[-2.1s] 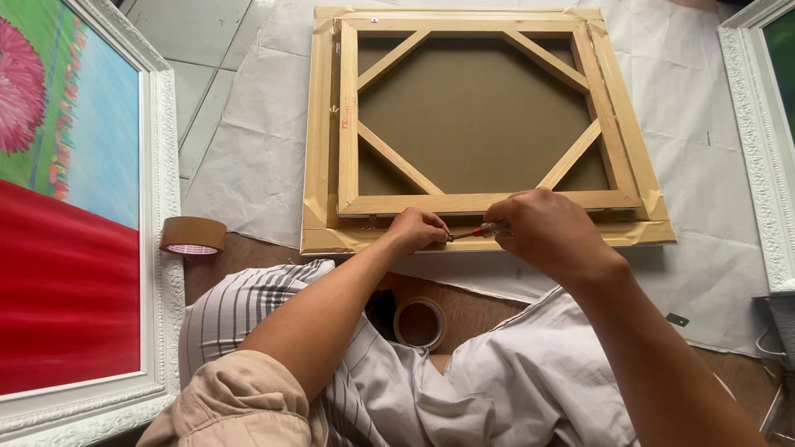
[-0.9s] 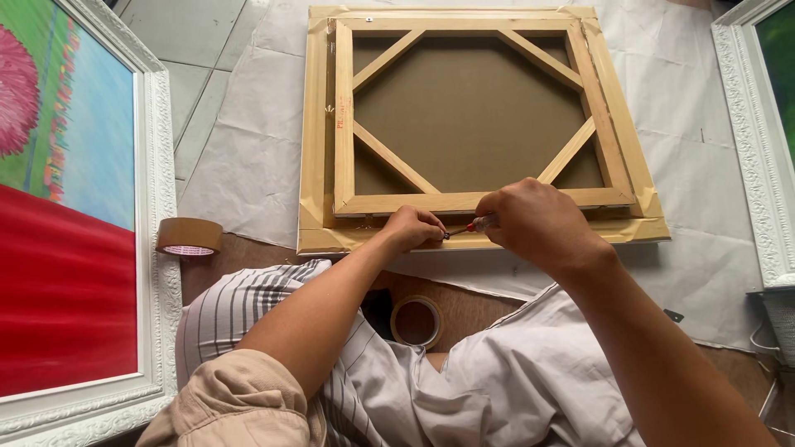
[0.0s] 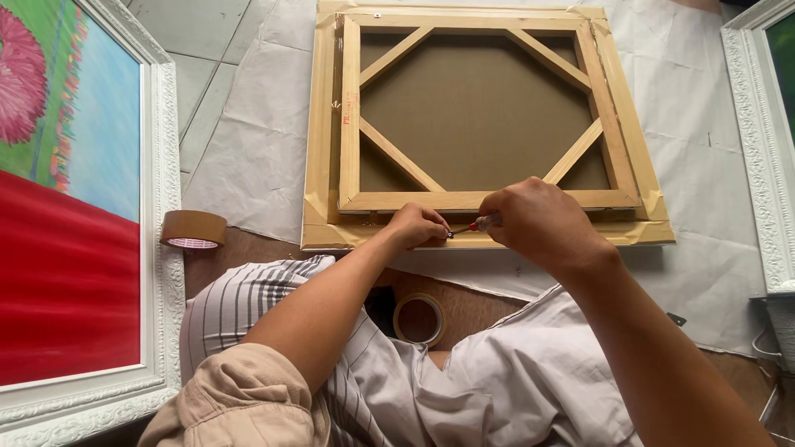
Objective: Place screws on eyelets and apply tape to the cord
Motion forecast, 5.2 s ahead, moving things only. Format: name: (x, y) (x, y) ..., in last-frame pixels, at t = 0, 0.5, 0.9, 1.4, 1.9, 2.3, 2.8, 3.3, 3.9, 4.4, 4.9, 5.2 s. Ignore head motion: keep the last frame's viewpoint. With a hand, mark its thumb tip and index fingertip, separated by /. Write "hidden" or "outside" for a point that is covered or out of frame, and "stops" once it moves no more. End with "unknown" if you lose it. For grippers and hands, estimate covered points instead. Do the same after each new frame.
red-handled screwdriver: (476, 226) (473, 228) (464, 227) (451, 224) (455, 225) (451, 222) (463, 228) (455, 223) (457, 217) (453, 219) stops
small metal eyelet with screw: (450, 235) (449, 236) (442, 236) (438, 236) (438, 238) (437, 238) (436, 237) (436, 237) (435, 230) stops
left hand: (448, 238)/(450, 231) (446, 237)/(449, 231) (438, 238)/(443, 231) (432, 236)/(440, 232) (433, 237)/(438, 234) (434, 236)/(435, 232) (436, 245)/(439, 226) (436, 236)/(441, 232) (438, 235)/(442, 232) (436, 239)/(442, 233) (434, 240)/(440, 234) (441, 236)/(443, 233)
right hand: (496, 227)/(486, 222) (492, 227)/(482, 224) (493, 220)/(474, 230) (458, 217)/(462, 229) (463, 219)/(447, 212) (443, 221)/(454, 182) (456, 227)/(457, 209) (465, 220)/(449, 216) (452, 192)/(473, 202) (456, 216)/(453, 183) (463, 214)/(465, 229) (438, 215)/(435, 182)

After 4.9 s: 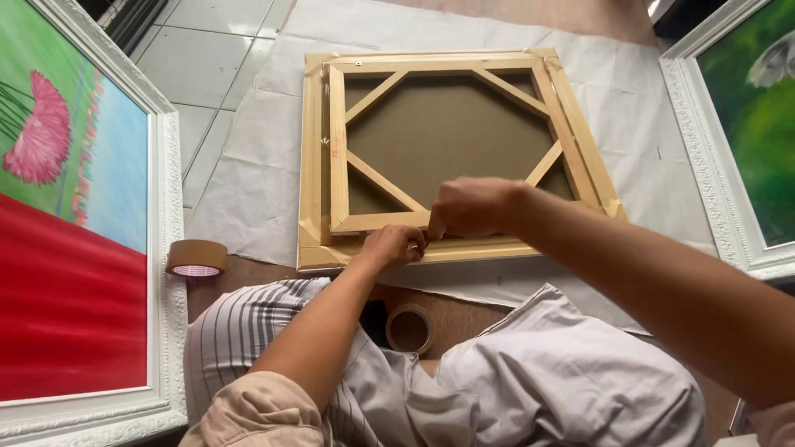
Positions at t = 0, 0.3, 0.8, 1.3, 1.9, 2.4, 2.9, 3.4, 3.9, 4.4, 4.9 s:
right hand: (438, 225)/(441, 239) (417, 229)/(413, 201) (418, 221)/(421, 233) (448, 226)/(441, 242) (424, 223)/(422, 230) (418, 225)/(427, 225) (435, 232)/(439, 232) (426, 220)/(431, 221) (423, 220)/(437, 226) (420, 222)/(433, 218) (429, 220)/(442, 221)

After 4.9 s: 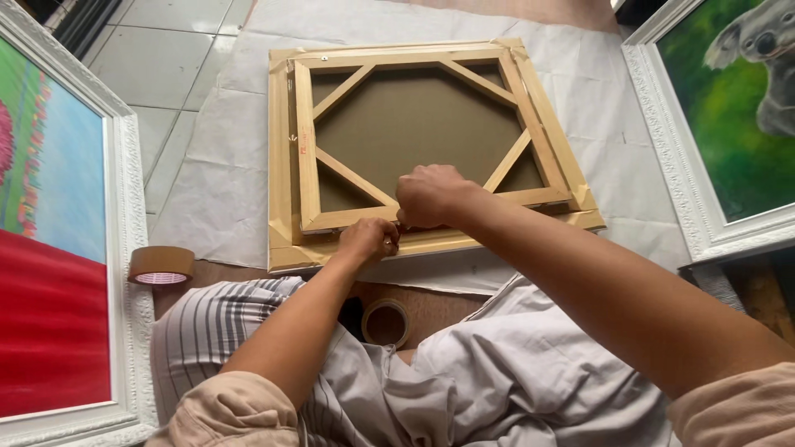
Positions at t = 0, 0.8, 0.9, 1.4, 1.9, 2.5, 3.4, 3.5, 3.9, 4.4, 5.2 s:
right hand: (398, 213)/(412, 214) (388, 223)/(397, 221) (386, 219)/(401, 212) (393, 211)/(406, 211) (386, 205)/(393, 212) (400, 213)/(399, 223) (407, 223)/(410, 222) (408, 225)/(410, 224) (392, 227)/(402, 225) (412, 224)/(409, 227) (402, 217)/(406, 223)

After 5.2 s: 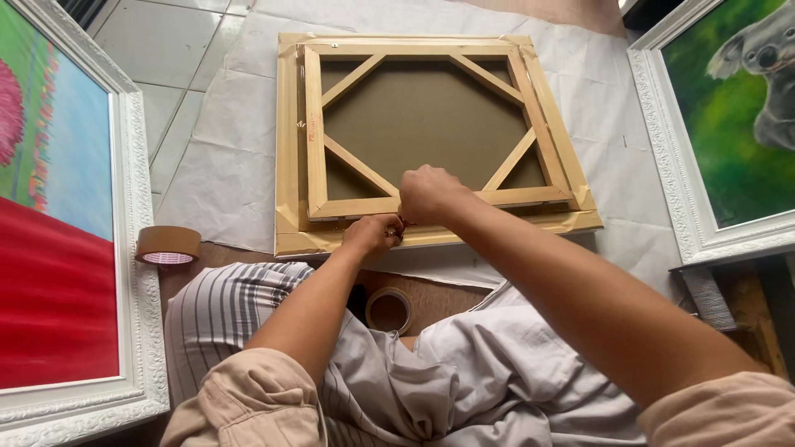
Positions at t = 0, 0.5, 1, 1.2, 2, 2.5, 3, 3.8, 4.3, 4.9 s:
red-handled screwdriver: hidden hidden hidden hidden hidden (494, 248) (470, 244) (464, 217) (457, 210) (545, 224)
small metal eyelet with screw: (393, 232) (394, 231) (390, 237) (388, 237) hidden hidden hidden hidden hidden (644, 209)
left hand: (397, 238)/(400, 235) (397, 239)/(399, 234) (399, 247)/(396, 231) (398, 246)/(396, 229) (395, 249)/(393, 232) (412, 230)/(402, 206) (415, 233)/(409, 219) (440, 234)/(440, 243) (430, 220)/(425, 226) (270, 157)/(264, 181)
right hand: (408, 206)/(412, 212) (407, 218)/(409, 213) (394, 217)/(400, 218) (397, 204)/(401, 205) (402, 215)/(409, 215) (495, 271)/(495, 255) (481, 257)/(479, 257) (448, 238)/(457, 236) (433, 228)/(446, 232) (507, 228)/(524, 229)

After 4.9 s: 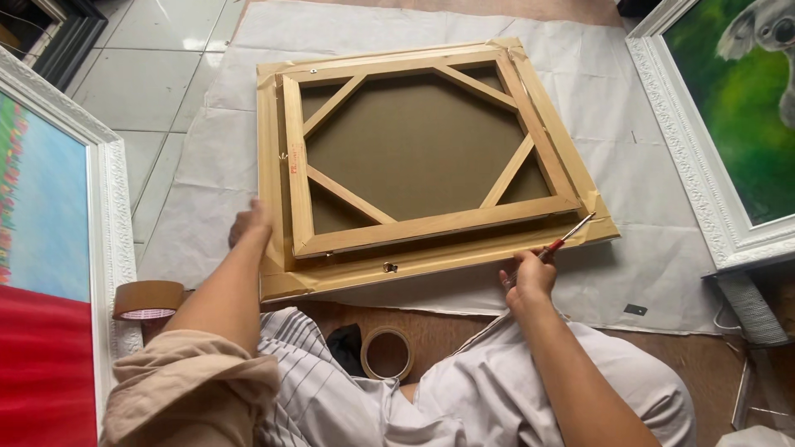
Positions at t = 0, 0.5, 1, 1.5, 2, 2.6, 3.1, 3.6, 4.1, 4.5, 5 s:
wooden framed canvas: (416, 158) (421, 158) (426, 146) (423, 195) (478, 205) (495, 224) (486, 220) (438, 173) (404, 156) (411, 163) (410, 165)
red-handled screwdriver: (556, 245) (563, 239) (614, 214) (550, 122) (411, 249) (472, 279) (486, 283) (523, 211) (500, 186) (481, 245) (480, 252)
left hand: (256, 198)/(254, 223) (298, 189)/(275, 211) (298, 197)/(300, 215) (451, 329)/(457, 335) (592, 408)/(585, 417) (281, 187)/(272, 218) (319, 194)/(317, 214) (344, 224)/(347, 243) (371, 266)/(375, 278) (423, 270)/(413, 295) (423, 266)/(436, 253)
right hand: (514, 251)/(534, 250) (530, 246)/(540, 248) (575, 209)/(587, 216) (523, 150)/(527, 141) (391, 281)/(431, 260) (462, 295)/(492, 305) (482, 294)/(492, 288) (523, 220)/(523, 207) (503, 192)/(500, 177) (477, 252)/(478, 248) (476, 264)/(476, 265)

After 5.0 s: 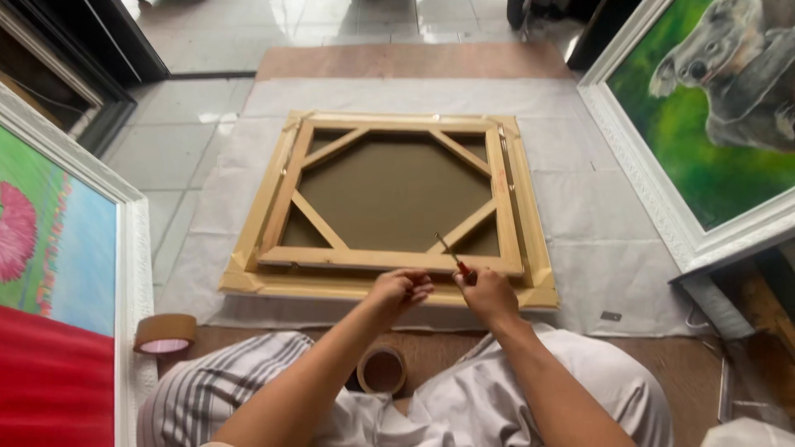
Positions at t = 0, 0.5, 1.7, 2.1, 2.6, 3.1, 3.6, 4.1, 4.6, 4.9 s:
red-handled screwdriver: (462, 267) (427, 277) (467, 260) (443, 287) (425, 315) (473, 263) (457, 266) (456, 269) (441, 264) (441, 267)
small metal eyelet with screw: hidden hidden (438, 270) (407, 268) (387, 262) (441, 277) (435, 276) (430, 283) (435, 284) (432, 277)
left hand: (415, 286)/(426, 274) (416, 275)/(421, 267) (442, 274)/(434, 265) (411, 262)/(407, 267) (392, 259)/(386, 259) (440, 279)/(432, 273) (443, 277)/(434, 273) (431, 271)/(424, 277) (437, 284)/(431, 285) (432, 279)/(427, 279)
right hand: (459, 277)/(460, 280) (421, 295)/(428, 287) (437, 274)/(439, 268) (439, 305)/(440, 298) (442, 322)/(442, 322) (447, 277)/(457, 270) (437, 281)/(440, 272) (439, 291)/(440, 282) (440, 280)/(443, 264) (447, 281)/(447, 266)

